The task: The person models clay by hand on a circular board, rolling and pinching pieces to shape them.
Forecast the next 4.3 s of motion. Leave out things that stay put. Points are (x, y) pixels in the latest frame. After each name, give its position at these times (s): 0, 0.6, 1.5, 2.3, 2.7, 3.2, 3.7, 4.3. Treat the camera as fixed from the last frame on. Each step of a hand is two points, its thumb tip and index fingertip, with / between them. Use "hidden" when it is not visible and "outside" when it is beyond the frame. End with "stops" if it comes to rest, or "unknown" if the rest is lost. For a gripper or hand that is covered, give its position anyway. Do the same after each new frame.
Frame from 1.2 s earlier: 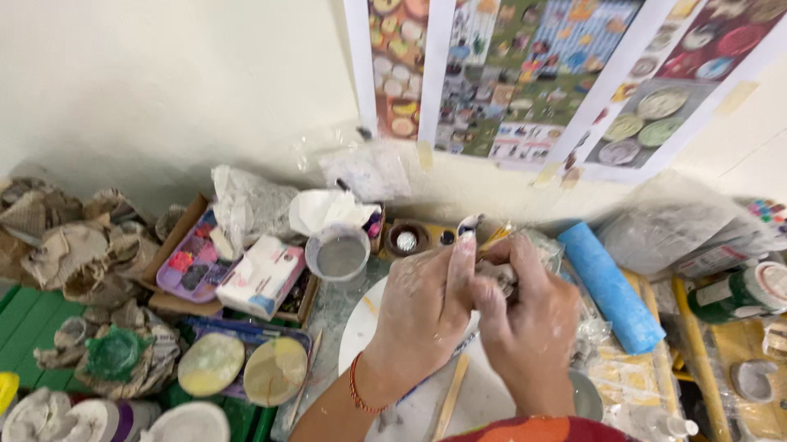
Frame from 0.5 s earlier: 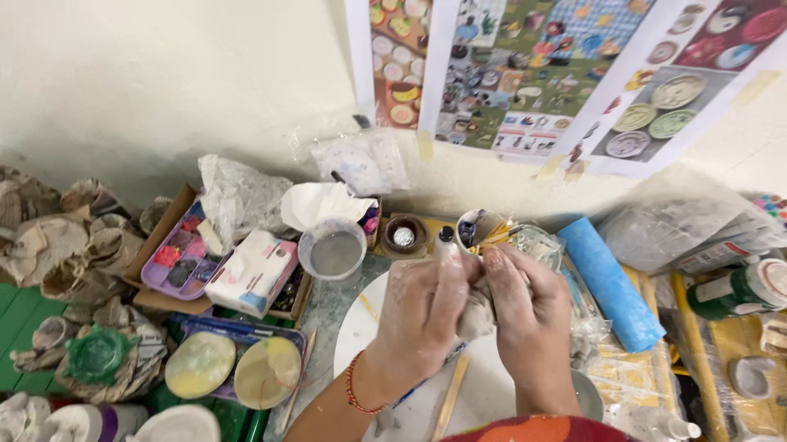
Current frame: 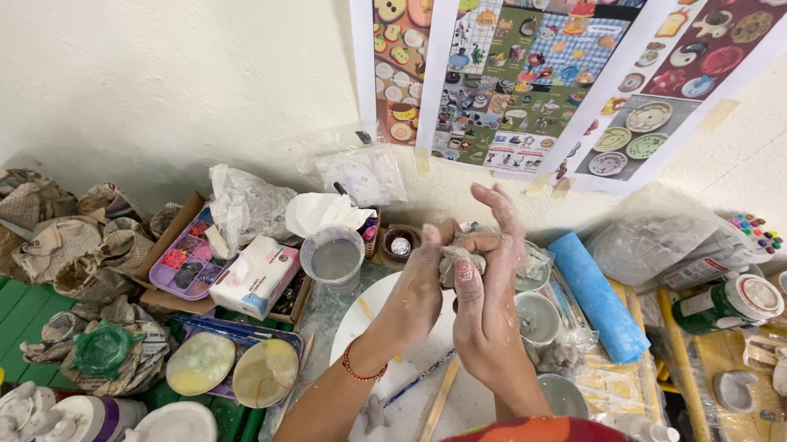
gray clay lump: (460, 264) (470, 256) (454, 243) (459, 286) (472, 250) (458, 277) (470, 256) (460, 251)
left hand: (429, 240)/(452, 224) (463, 267)/(463, 237) (465, 248)/(448, 225) (456, 250)/(451, 277) (489, 273)/(476, 247) (474, 305)/(469, 298) (470, 291)/(456, 253) (462, 288)/(449, 269)
right hand: (466, 256)/(465, 215) (482, 250)/(467, 236) (481, 238)/(472, 216) (477, 258)/(452, 280) (517, 266)/(491, 232) (475, 257)/(470, 293) (501, 235)/(481, 270) (471, 239)/(493, 243)

